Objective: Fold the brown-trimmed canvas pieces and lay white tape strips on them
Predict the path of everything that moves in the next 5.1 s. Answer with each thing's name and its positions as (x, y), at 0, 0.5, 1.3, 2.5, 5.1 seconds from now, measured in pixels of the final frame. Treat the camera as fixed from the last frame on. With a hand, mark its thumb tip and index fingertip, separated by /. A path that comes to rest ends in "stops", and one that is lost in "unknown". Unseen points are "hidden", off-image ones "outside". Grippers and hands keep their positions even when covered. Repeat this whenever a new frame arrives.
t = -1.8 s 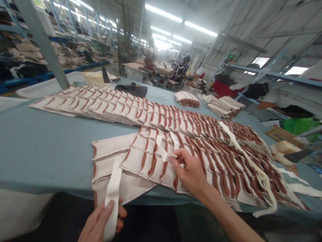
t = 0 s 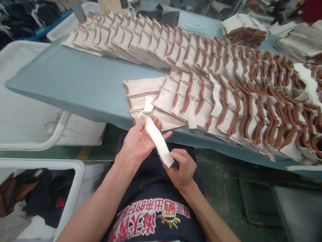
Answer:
bunch of white tape strips: (156, 136) (151, 134) (148, 125) (148, 113) (149, 121)
white tape strip: hidden hidden (165, 130) (164, 82) (233, 98)
left hand: (148, 120)/(152, 117) (146, 121)/(153, 118) (146, 125)/(154, 124) (150, 124)/(157, 135) (153, 126)/(153, 125)
right hand: (166, 157)/(168, 155) (166, 159)/(162, 163) (180, 119)/(178, 126) (174, 14)/(173, 26) (249, 113)/(241, 119)

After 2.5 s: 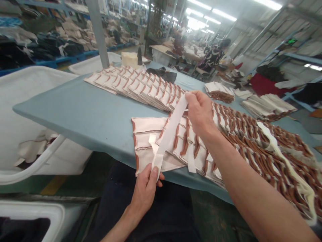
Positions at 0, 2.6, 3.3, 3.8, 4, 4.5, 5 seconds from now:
bunch of white tape strips: (155, 153) (153, 160) (164, 173) (165, 177) (164, 177) (159, 173) (158, 171)
white tape strip: (171, 128) (224, 147) (224, 151) stops
left hand: (158, 166)/(162, 178) (157, 166)/(157, 163) (160, 164)/(168, 161) (159, 163)/(167, 160) (159, 162)/(166, 159) stops
right hand: (186, 94)/(184, 100) (240, 166)/(235, 169) (169, 189)/(180, 179) (179, 212)/(175, 214) (179, 215)/(172, 216) (171, 210)/(164, 222) (167, 210)/(173, 219)

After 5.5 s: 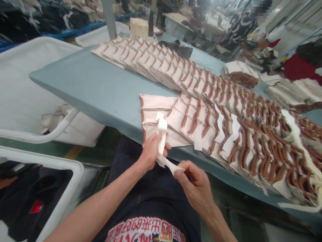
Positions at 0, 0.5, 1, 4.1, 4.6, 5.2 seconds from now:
bunch of white tape strips: (162, 140) (160, 142) (161, 140) hidden (166, 143) (170, 146)
white tape strip: (170, 165) (173, 139) (176, 110) (265, 145) stops
left hand: (163, 133)/(167, 135) (159, 132)/(168, 142) (165, 136)/(169, 143) unknown
right hand: (175, 168)/(176, 177) (196, 131)/(195, 138) (199, 79)/(201, 87) (262, 172)/(252, 172) (172, 158)/(179, 149) (178, 175)/(176, 177)

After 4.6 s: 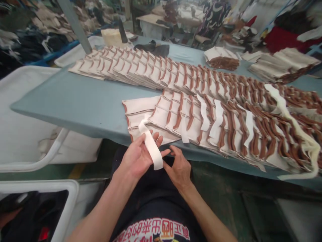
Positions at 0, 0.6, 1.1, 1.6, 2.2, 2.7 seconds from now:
bunch of white tape strips: (151, 145) (155, 147) (150, 142) (147, 141) (141, 140) (144, 131)
white tape strip: hidden hidden (169, 158) (154, 141) (150, 127) (147, 107)
left hand: (145, 135)/(152, 132) (149, 136)/(155, 134) (148, 137)/(155, 134) (148, 136)/(153, 138) (132, 136)/(149, 151) (147, 137)/(153, 147)
right hand: (163, 158)/(169, 147) (167, 173)/(165, 176) (180, 161)/(177, 168) (161, 130)/(162, 134) (160, 110)/(165, 115) (155, 72)/(158, 79)

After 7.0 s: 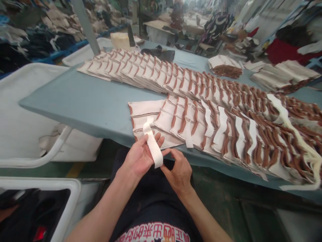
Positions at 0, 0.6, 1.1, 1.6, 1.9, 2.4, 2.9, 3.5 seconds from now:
white tape strip: hidden hidden hidden hidden (163, 166) (160, 163) (157, 158) (162, 131)
left hand: (148, 136)/(153, 133) (151, 136)/(156, 133) (151, 135)/(157, 133) (150, 136)/(156, 134) (150, 136)/(155, 134) (151, 138)/(157, 136) (155, 137)/(157, 143) (147, 133)/(155, 151)
right hand: (161, 159)/(169, 149) (167, 172)/(165, 175) (164, 170)/(158, 172) (159, 171)/(155, 172) (167, 167)/(166, 172) (164, 161)/(165, 168) (163, 156)/(164, 161) (172, 122)/(175, 127)

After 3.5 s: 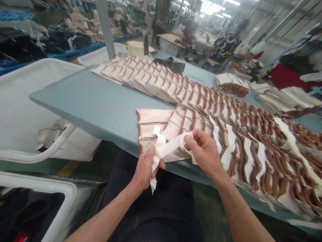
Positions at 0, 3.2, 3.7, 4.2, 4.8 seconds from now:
white tape strip: (172, 145) (314, 139) (281, 151) (278, 165) (278, 165)
right hand: (184, 137)/(187, 143) outside/(321, 135) (305, 167)/(298, 167) outside (171, 176)/(177, 167)

